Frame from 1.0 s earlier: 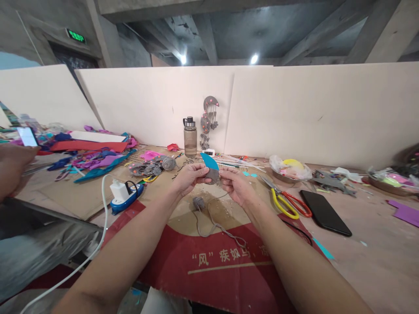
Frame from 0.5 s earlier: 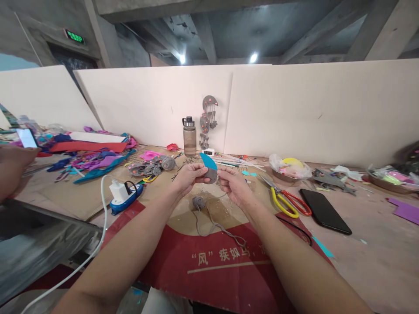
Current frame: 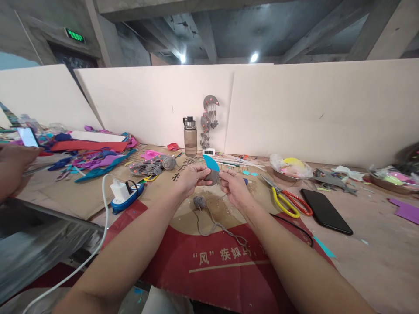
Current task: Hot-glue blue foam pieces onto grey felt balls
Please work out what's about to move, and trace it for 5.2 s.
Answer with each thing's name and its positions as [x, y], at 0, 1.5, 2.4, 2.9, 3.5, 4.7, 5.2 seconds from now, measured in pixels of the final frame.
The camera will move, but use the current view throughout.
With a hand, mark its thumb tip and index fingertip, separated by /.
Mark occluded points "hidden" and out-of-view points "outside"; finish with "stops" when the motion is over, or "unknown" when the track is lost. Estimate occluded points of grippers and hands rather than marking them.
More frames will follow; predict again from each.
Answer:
blue foam crescent wrapped in grey yarn: [212, 170] [213, 167] [218, 168] [216, 168] [205, 161] [217, 168] [217, 168]
left hand: [213, 170]/[211, 173] [214, 169]/[210, 170] [218, 171]/[216, 172] [215, 167]/[210, 170] [203, 161]/[201, 164] [210, 166]/[208, 170] [212, 166]/[209, 170]

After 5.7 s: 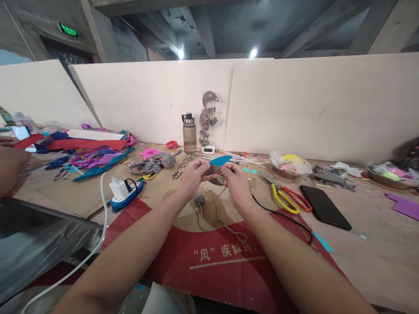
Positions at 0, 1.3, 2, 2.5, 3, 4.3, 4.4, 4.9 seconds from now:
blue foam crescent wrapped in grey yarn: [217, 166] [218, 165] [214, 166] [214, 165] [217, 166] [212, 167] [212, 166] [201, 158]
left hand: [211, 164]/[208, 168] [218, 172]/[216, 166] [216, 168]/[212, 169] [217, 169]/[214, 168] [218, 169]/[215, 171] [212, 168]/[211, 168] [212, 168]/[211, 169] [201, 159]/[199, 161]

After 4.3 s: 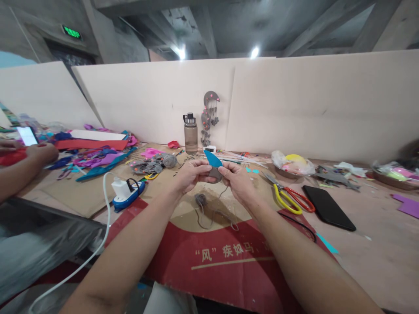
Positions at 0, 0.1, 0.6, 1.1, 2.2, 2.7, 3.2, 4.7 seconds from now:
blue foam crescent wrapped in grey yarn: [213, 167] [213, 166] [203, 158] [195, 156] [201, 155] stops
blue hot glue gun: [246, 184] [246, 184] [246, 184] [246, 184] [243, 158] [226, 164] [223, 169] [227, 167]
left hand: [214, 168]/[213, 168] [213, 168]/[213, 168] [203, 158]/[200, 161] [193, 154]/[192, 156] [201, 157]/[200, 159] [206, 160]/[203, 162] [207, 162]/[206, 163] [205, 159]/[204, 161]
right hand: [219, 168]/[219, 171] [219, 167]/[219, 171] [214, 175]/[217, 170] [223, 173]/[226, 178] [246, 175]/[246, 172] [229, 178]/[227, 174] stops

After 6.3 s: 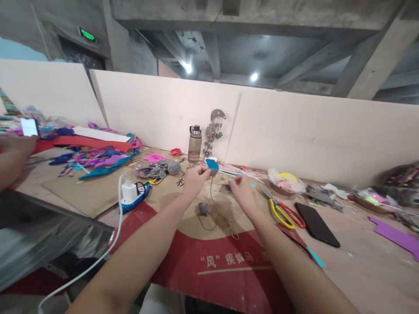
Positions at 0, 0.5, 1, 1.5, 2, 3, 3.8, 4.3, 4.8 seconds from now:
blue foam crescent wrapped in grey yarn: [212, 167] [215, 170] [215, 172] [215, 172] [215, 172] [215, 174] [219, 178] [221, 174] [221, 174]
left hand: [210, 171]/[211, 172] [215, 173]/[215, 174] [215, 173]/[213, 175] [215, 173]/[212, 176] [213, 173]/[212, 174] [215, 173]/[211, 175] [224, 184]/[224, 177] [218, 178]/[218, 177] [219, 176]/[216, 175]
right hand: [225, 180]/[231, 179] [222, 175]/[222, 177] [226, 175]/[225, 176] [226, 174]/[223, 175] [221, 174]/[224, 179] [223, 175]/[222, 179] stops

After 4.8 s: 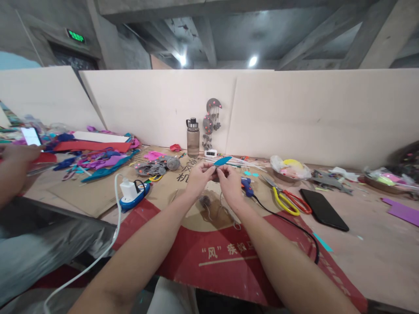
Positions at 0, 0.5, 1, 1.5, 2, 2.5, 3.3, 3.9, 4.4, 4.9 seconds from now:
blue foam crescent wrapped in grey yarn: [219, 166] [219, 166] [218, 166] [217, 165] [217, 165] [216, 165] [218, 168] [211, 164] stops
left hand: [217, 167]/[214, 167] [215, 166]/[212, 167] [213, 165]/[209, 166] [213, 164]/[209, 166] [212, 164]/[209, 167] [209, 165]/[208, 164] [222, 175]/[222, 171] [214, 166]/[211, 165] [213, 166]/[210, 169] [214, 163]/[210, 165]

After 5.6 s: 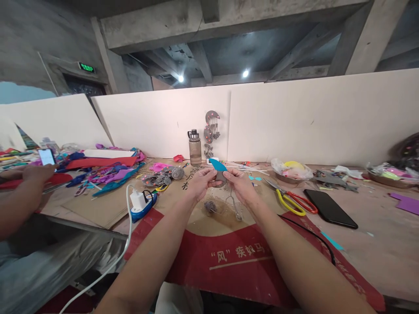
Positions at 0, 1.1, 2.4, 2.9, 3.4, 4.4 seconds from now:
blue foam crescent wrapped in grey yarn: [219, 171] [216, 171] [185, 164] [191, 165] [196, 166] [203, 166]
blue hot glue gun: [251, 187] [251, 187] hidden [241, 184] [236, 181] [222, 171]
left hand: [219, 172]/[219, 173] [214, 170]/[215, 172] [184, 166]/[183, 166] [189, 163]/[187, 165] [195, 165]/[194, 166] [205, 167]/[201, 168]
right hand: [224, 173]/[224, 176] [219, 180]/[218, 173] [227, 173]/[231, 190] [241, 190]/[249, 192] unknown

